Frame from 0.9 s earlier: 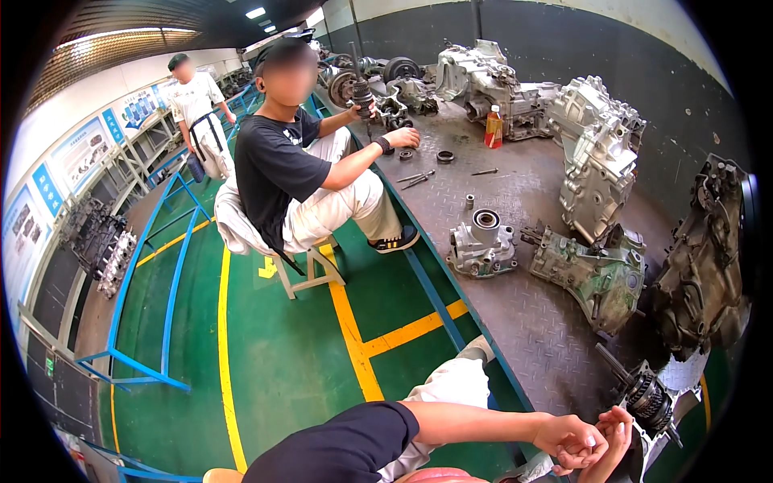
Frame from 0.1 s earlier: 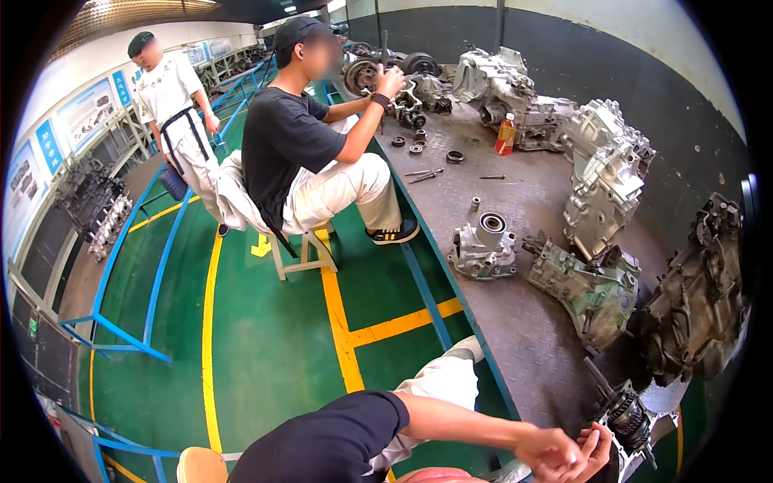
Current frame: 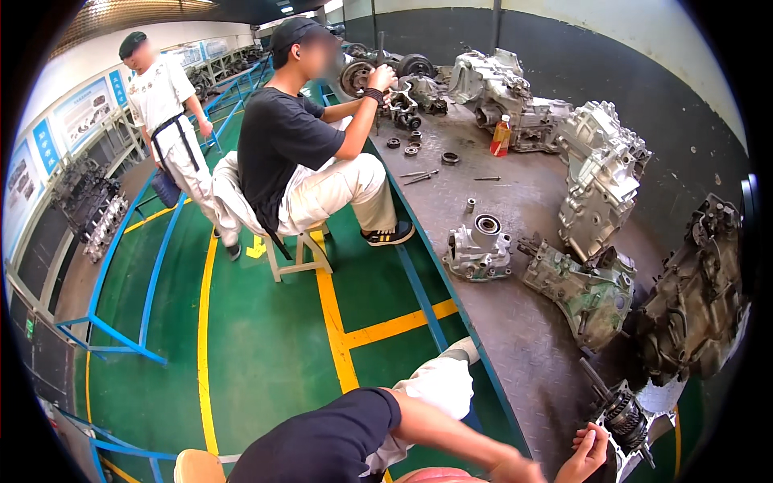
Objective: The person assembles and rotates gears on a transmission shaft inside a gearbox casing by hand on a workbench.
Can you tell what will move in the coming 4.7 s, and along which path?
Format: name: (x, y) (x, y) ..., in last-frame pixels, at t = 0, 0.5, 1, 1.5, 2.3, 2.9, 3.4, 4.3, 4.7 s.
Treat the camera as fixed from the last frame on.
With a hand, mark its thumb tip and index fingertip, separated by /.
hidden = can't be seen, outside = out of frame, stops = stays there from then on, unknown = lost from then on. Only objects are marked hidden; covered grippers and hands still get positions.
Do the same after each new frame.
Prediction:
right hand: (594, 430)/(590, 424) (590, 430)/(587, 422) (585, 428)/(583, 421) (584, 427)/(582, 420) (583, 429)/(581, 421) (583, 429)/(581, 422) (581, 431)/(580, 422) stops

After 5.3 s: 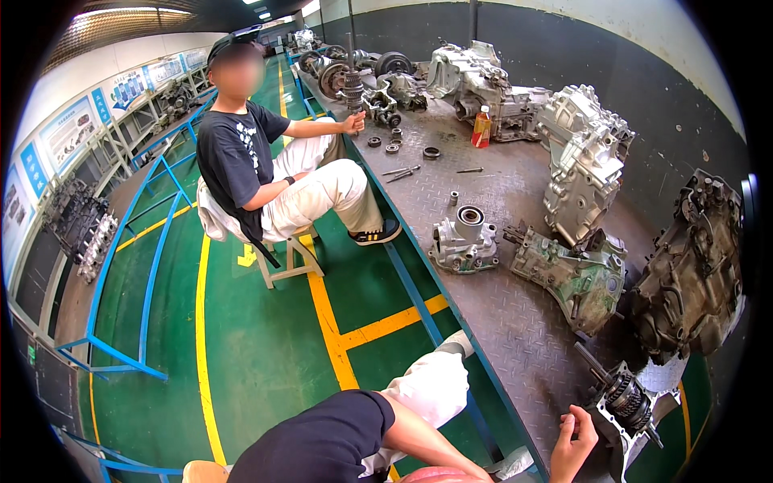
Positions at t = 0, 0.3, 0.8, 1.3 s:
left hand: outside outside outside (517, 455)/(525, 466)

